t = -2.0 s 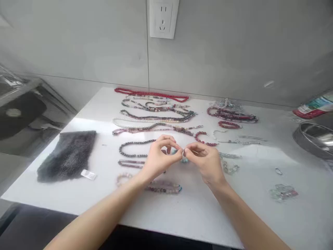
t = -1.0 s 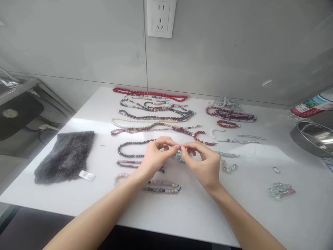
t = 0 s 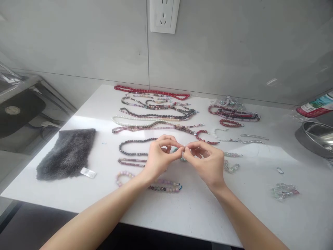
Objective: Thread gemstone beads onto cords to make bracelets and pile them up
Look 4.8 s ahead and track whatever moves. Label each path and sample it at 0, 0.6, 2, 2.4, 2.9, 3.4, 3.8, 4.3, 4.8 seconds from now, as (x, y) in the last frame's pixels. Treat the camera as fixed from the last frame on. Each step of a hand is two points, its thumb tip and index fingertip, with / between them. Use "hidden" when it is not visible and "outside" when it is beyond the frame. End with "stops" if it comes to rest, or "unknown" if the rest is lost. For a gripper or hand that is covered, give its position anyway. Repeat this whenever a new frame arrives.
left hand: (185, 149)/(184, 149) (184, 150)/(183, 150) (180, 147)/(176, 150) (186, 153)/(181, 152) (180, 147)/(179, 149) (180, 150)/(177, 157) (181, 150)/(179, 156) stops

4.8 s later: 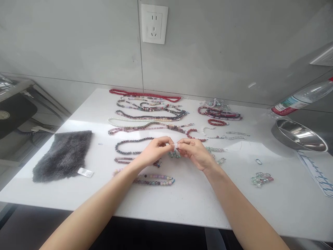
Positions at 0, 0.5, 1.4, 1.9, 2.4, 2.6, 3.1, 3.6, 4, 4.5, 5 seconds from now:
turquoise bead strand: (175, 155) (176, 155) (179, 155) (183, 157) (184, 157) (182, 157) (181, 156) (179, 156) (176, 153) (175, 154) (173, 152)
small white sticker label: (176, 145) (179, 142) (185, 136) (270, 151) (267, 160) (265, 161) (262, 161) stops
left hand: (175, 145)/(171, 150) (180, 143)/(180, 143) (176, 140)/(177, 142) (179, 142)/(178, 143) (177, 142)/(176, 143) (178, 141)/(176, 143) (176, 139)/(174, 142) (172, 137)/(171, 140) (168, 137)/(168, 136) (169, 137)/(168, 139) (168, 134)/(168, 138)
right hand: (177, 146)/(180, 150) (179, 146)/(184, 149) (185, 137)/(190, 143) (272, 151)/(271, 153) (271, 163)/(268, 166) (270, 164)/(267, 167) (266, 165)/(262, 167) (233, 150)/(229, 152) (191, 142)/(190, 144) (190, 144)/(186, 143) (178, 138)/(179, 140)

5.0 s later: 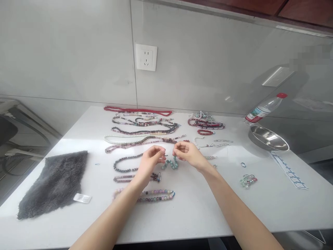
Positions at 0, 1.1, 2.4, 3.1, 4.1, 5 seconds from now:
left hand: (165, 148)/(165, 152) (171, 154)/(168, 157) (170, 154)/(168, 154) (169, 154)/(169, 153) (170, 151)/(165, 147) (171, 157)/(169, 153)

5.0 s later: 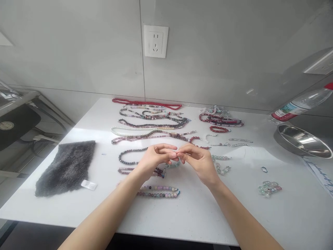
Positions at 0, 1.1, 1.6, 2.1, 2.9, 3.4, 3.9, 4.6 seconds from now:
turquoise bead strand: (173, 165) hidden hidden hidden (167, 172) hidden hidden (171, 169)
left hand: (178, 154)/(176, 149) (180, 168)/(178, 164) (180, 169)/(177, 161) (179, 166)/(176, 159) (178, 161)/(179, 159) (177, 159)/(179, 156) (177, 155)/(179, 154) (178, 151)/(172, 149)
right hand: (178, 153)/(178, 154) (180, 168)/(177, 166) (179, 169)/(176, 169) (178, 164)/(178, 166) (180, 156)/(181, 161) (182, 156)/(179, 159) (180, 156)/(178, 152) (176, 154)/(177, 157)

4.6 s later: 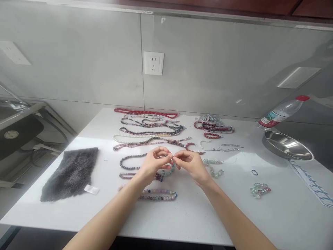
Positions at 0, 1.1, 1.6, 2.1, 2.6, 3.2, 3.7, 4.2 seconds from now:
right hand: (172, 158)/(174, 160) (176, 154)/(172, 157) (177, 154)/(176, 159) (178, 155)/(180, 160) (178, 153)/(180, 158) (178, 154)/(181, 158) (176, 156)/(179, 159) (176, 154)/(172, 151)

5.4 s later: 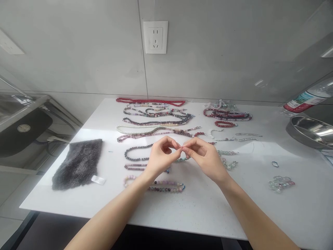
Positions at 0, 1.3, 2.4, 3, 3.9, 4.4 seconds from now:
left hand: (183, 149)/(176, 149) (182, 145)/(172, 147) (183, 154)/(175, 151) (182, 155)/(173, 153) (182, 152)/(174, 150) (189, 156)/(185, 152)
right hand: (184, 146)/(186, 149) (185, 144)/(187, 151) (188, 148)/(191, 157) (188, 150)/(193, 160) (189, 146)/(191, 153) (190, 146)/(190, 153)

